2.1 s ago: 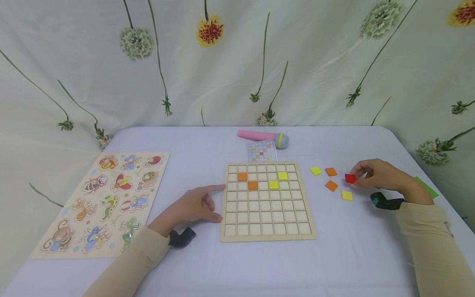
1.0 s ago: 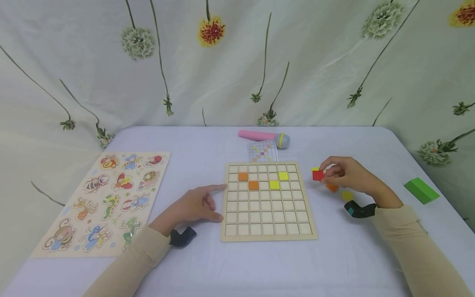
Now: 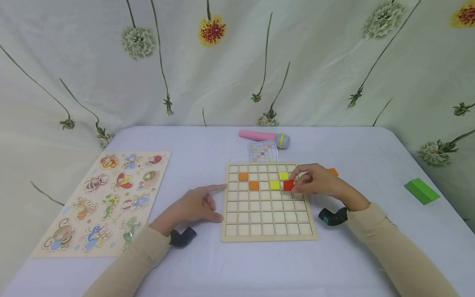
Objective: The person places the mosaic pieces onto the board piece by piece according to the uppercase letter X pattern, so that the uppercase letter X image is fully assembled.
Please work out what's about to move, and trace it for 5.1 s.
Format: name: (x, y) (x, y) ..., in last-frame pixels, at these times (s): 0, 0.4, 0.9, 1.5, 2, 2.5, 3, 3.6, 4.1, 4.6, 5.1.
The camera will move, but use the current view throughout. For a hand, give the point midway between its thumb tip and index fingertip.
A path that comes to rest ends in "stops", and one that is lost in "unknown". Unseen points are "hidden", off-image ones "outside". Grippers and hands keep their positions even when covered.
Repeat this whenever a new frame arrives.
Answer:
red square tile: (289, 186) (279, 189) (270, 193) (264, 193) stops
right hand: (281, 186) (272, 189) (263, 193) (258, 194) (259, 196) (266, 191) (283, 181) (306, 170) (310, 170) (309, 172) (309, 174)

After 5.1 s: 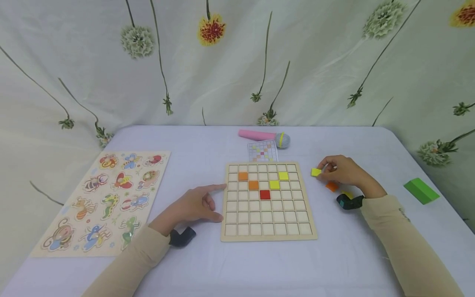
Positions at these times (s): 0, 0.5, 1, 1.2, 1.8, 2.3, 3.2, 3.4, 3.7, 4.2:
yellow square tile: (316, 172) (306, 174) (292, 181) (286, 184) (272, 191) (261, 200) (254, 204) stops
right hand: (309, 174) (298, 176) (285, 183) (280, 185) (266, 192) (255, 201) (248, 206) (249, 205) (252, 202) (266, 198)

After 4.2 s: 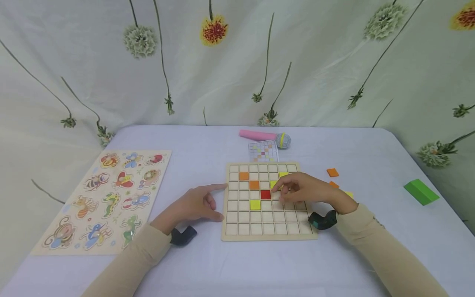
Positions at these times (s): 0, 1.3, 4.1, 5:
orange square tile: (334, 185) (334, 185) (281, 203) (277, 204)
right hand: (267, 197) (320, 179) (275, 204) (273, 205)

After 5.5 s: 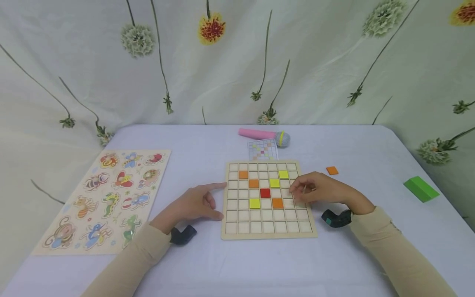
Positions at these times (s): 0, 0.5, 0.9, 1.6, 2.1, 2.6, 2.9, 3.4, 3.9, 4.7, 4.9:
yellow square tile: (348, 194) (348, 194) (348, 194) (345, 193) (335, 189) (318, 187) (307, 188) (292, 194) (276, 200) (251, 210) (248, 212)
right hand: (284, 197) (309, 187) (329, 188) (334, 193) (327, 191) (311, 189) (301, 189) (286, 195) (270, 201) (244, 212) (242, 214)

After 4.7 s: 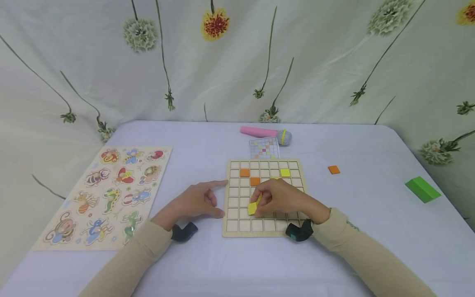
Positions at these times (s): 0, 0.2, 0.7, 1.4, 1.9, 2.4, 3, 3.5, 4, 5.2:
orange square tile: (334, 170) (334, 170) (334, 170) (334, 170) (334, 170) (334, 170) (334, 170) (334, 170) (334, 170) (315, 186)
right hand: (246, 210) (243, 212) (238, 213) (240, 210) (259, 200) (288, 179) (319, 165) (326, 166) (327, 170) (306, 188)

